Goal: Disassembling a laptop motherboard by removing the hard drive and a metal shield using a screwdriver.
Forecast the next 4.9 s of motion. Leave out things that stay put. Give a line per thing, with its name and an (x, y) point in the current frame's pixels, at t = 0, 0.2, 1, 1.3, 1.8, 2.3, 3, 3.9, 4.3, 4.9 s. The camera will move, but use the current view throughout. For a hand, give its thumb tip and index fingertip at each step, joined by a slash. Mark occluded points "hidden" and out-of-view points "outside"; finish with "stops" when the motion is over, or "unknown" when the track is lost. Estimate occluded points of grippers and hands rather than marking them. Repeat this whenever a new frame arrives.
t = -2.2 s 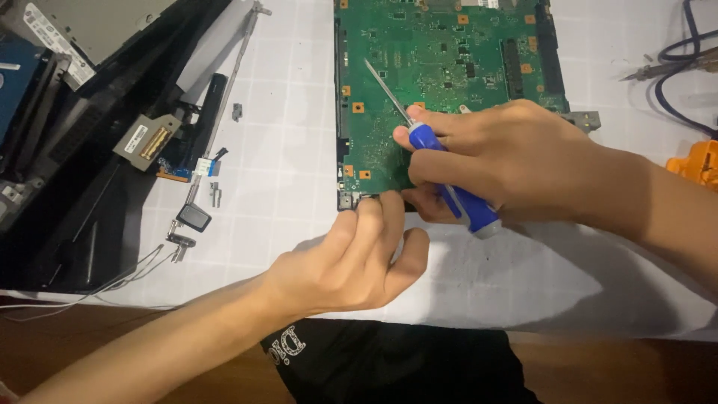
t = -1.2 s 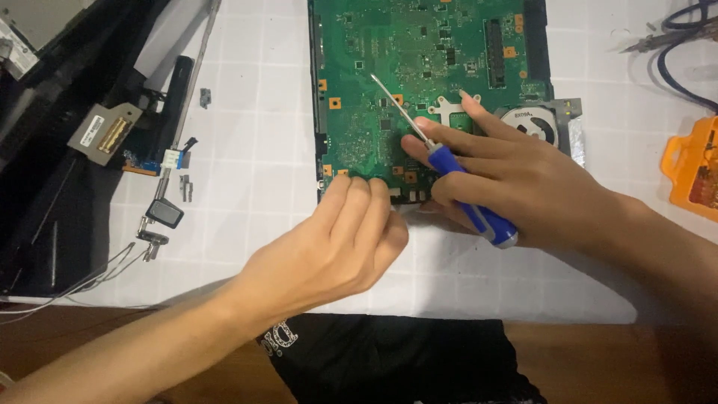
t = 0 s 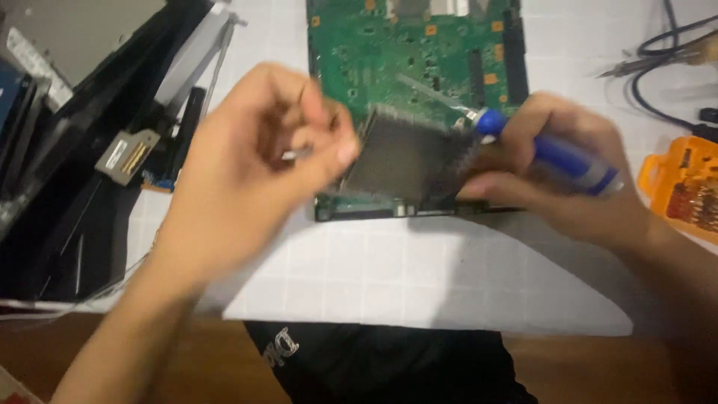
blue-handled screwdriver: (522, 137) (569, 98) (575, 96) (574, 100) (575, 95) (574, 96) (572, 102) (577, 86) (577, 81) (563, 91)
silver metal card-slot shield: (406, 157) (449, 121) (463, 112) (462, 117) (461, 113) (460, 116) (458, 128) (461, 119) (466, 123) (437, 132)
left hand: (352, 152)/(322, 134) (393, 106)/(393, 70) (407, 161)/(417, 69) (408, 155)/(416, 69) (407, 153)/(413, 48) (407, 162)/(418, 57) (417, 164)/(425, 74) (423, 165)/(423, 72) (428, 166)/(429, 64) (377, 104)/(405, 136)
right hand: (483, 197)/(510, 168) (508, 148)/(557, 125) (555, 131)/(563, 100) (526, 128)/(561, 96) (520, 122)/(561, 100) (520, 130)/(558, 102) (523, 142)/(564, 116) (533, 131)/(570, 102) (518, 141)/(563, 86) (529, 153)/(566, 124)

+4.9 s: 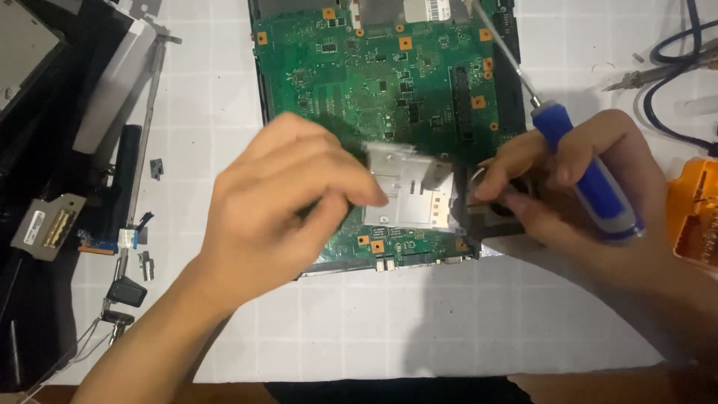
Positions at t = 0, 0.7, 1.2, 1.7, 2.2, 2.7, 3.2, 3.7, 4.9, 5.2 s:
blue-handled screwdriver: (563, 137) (521, 147) (541, 143) (541, 142) (536, 144) (535, 143) (548, 138) (595, 147) (645, 176) (646, 166)
silver metal card-slot shield: (413, 191) (405, 203) (408, 205) (409, 204) (408, 204) (411, 207) (409, 203) (425, 208) (438, 201) (436, 199)
left hand: (338, 166)/(373, 206) (355, 176)/(361, 166) (358, 179)/(365, 162) (356, 170)/(362, 169) (373, 185)/(368, 169) (373, 174)/(367, 174) (382, 213)/(385, 165) (387, 207)/(383, 185) (380, 193)/(371, 193) (378, 192)/(371, 190)
right hand: (522, 203)/(567, 183) (461, 256)/(498, 194) (466, 256)/(515, 192) (468, 254)/(516, 195) (470, 253)/(511, 193) (470, 262)/(512, 196) (473, 253)/(527, 194) (508, 232)/(571, 201) (547, 271)/(587, 252) (545, 247)/(604, 240)

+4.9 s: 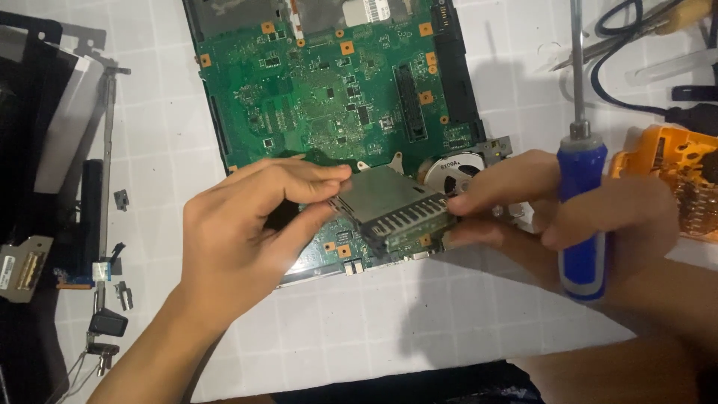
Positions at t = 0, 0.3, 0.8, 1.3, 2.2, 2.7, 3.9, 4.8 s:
blue-handled screwdriver: (581, 159) (582, 149) (577, 147) (580, 147) (569, 182) (553, 165) (559, 133) (531, 121)
left hand: (335, 202)/(324, 204) (334, 202)/(324, 201) (336, 202)/(326, 198) (338, 205)/(325, 201) (330, 194)/(309, 225) (308, 191)/(298, 215) (343, 207)/(346, 186) (385, 248)/(388, 257)
right hand: (505, 261)/(532, 241) (502, 237)/(548, 226) (512, 247)/(545, 228) (523, 246)/(547, 226) (473, 250)/(511, 256) (511, 243)/(508, 234) (477, 211)/(528, 199) (444, 244)/(514, 169)

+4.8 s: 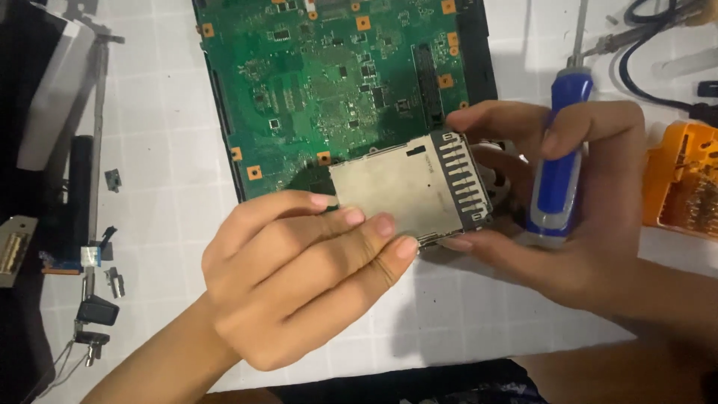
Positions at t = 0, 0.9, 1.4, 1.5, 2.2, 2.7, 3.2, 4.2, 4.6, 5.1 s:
blue-handled screwdriver: (568, 103) (584, 110) (571, 111) (563, 100) hidden hidden (573, 57) (629, 31) (579, 37) (565, 64)
silver metal card-slot shield: (406, 193) (415, 201) (423, 166) (408, 181) outside (86, 278) (140, 226) hidden hidden (132, 270)
green laptop motherboard in its frame: (346, 62) (346, 62) (346, 62) (346, 62) (346, 62) (346, 62) (346, 62) (346, 62) (346, 62) (357, 77)
left hand: (398, 238)/(402, 247) (414, 249)/(403, 260) (322, 198)/(352, 162) (300, 197)/(337, 193) (145, 109)/(100, 211) (201, 176)/(126, 236) (179, 128)/(130, 227) (261, 128)/(214, 91) (259, 103)/(218, 86) (273, 64)/(212, 35)
right hand: (459, 235)/(547, 155) (455, 254)/(562, 163) (471, 220)/(550, 109) (460, 242)/(488, 122) (492, 162)/(474, 145) (599, 121)/(575, 102) (630, 74)/(578, 72) (643, 64)/(631, 64) (562, 61)/(572, 65) (511, 123)/(524, 94)

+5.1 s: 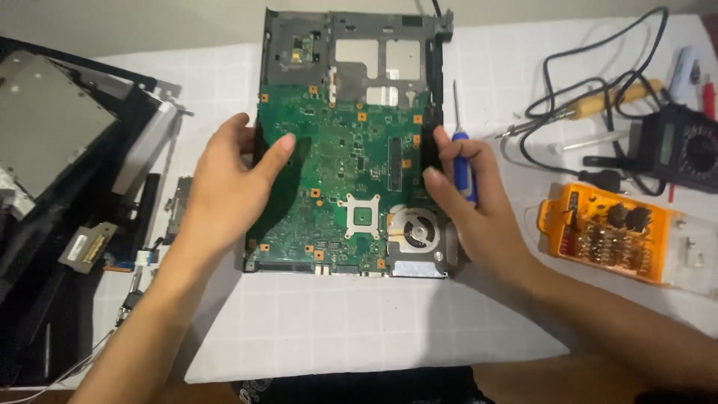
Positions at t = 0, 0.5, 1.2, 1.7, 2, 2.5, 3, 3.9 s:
blue-handled screwdriver: (460, 146) (476, 140) (620, 78) (539, 120) (518, 125) (534, 124) (523, 124) (532, 131)
green laptop motherboard in its frame: (346, 146) (348, 136) (339, 215) (379, 232) (376, 228) stops
left hand: (290, 137)/(253, 117) (297, 109)/(271, 66) (294, 176)/(323, 103) (361, 175)/(383, 157) (365, 175)/(378, 146) (374, 156)/(373, 135) (234, 235)/(228, 176) (274, 224)/(220, 169)
right hand: (431, 178)/(441, 161) (445, 164)/(454, 148) (593, 64)/(590, 69) (514, 108)/(506, 114) (488, 120)/(487, 117) (502, 117)/(501, 110) (494, 114)/(500, 106) (491, 130)/(499, 125)

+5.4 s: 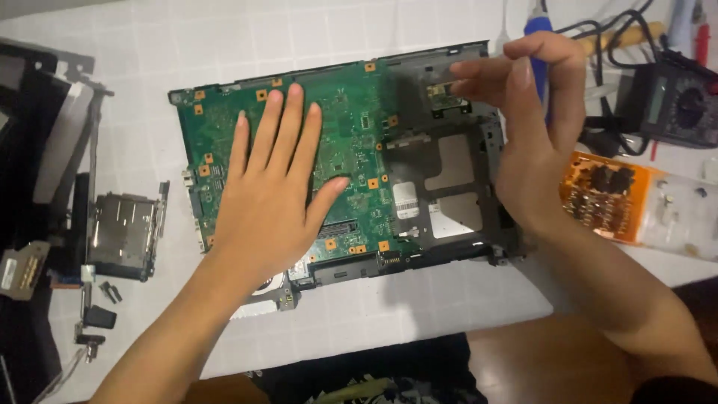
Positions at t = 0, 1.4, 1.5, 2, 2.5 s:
blue-handled screwdriver: (538, 39) (449, 113) (457, 110) (441, 124) (415, 119)
left hand: (346, 181)/(318, 107) (337, 170)/(299, 97) (321, 162)/(277, 92) (329, 166)/(317, 125) (326, 165)/(305, 145)
right hand: (526, 69)/(512, 57) (499, 115)/(432, 142) (543, 92)/(440, 148) (507, 129)/(431, 163) (394, 176)/(381, 135)

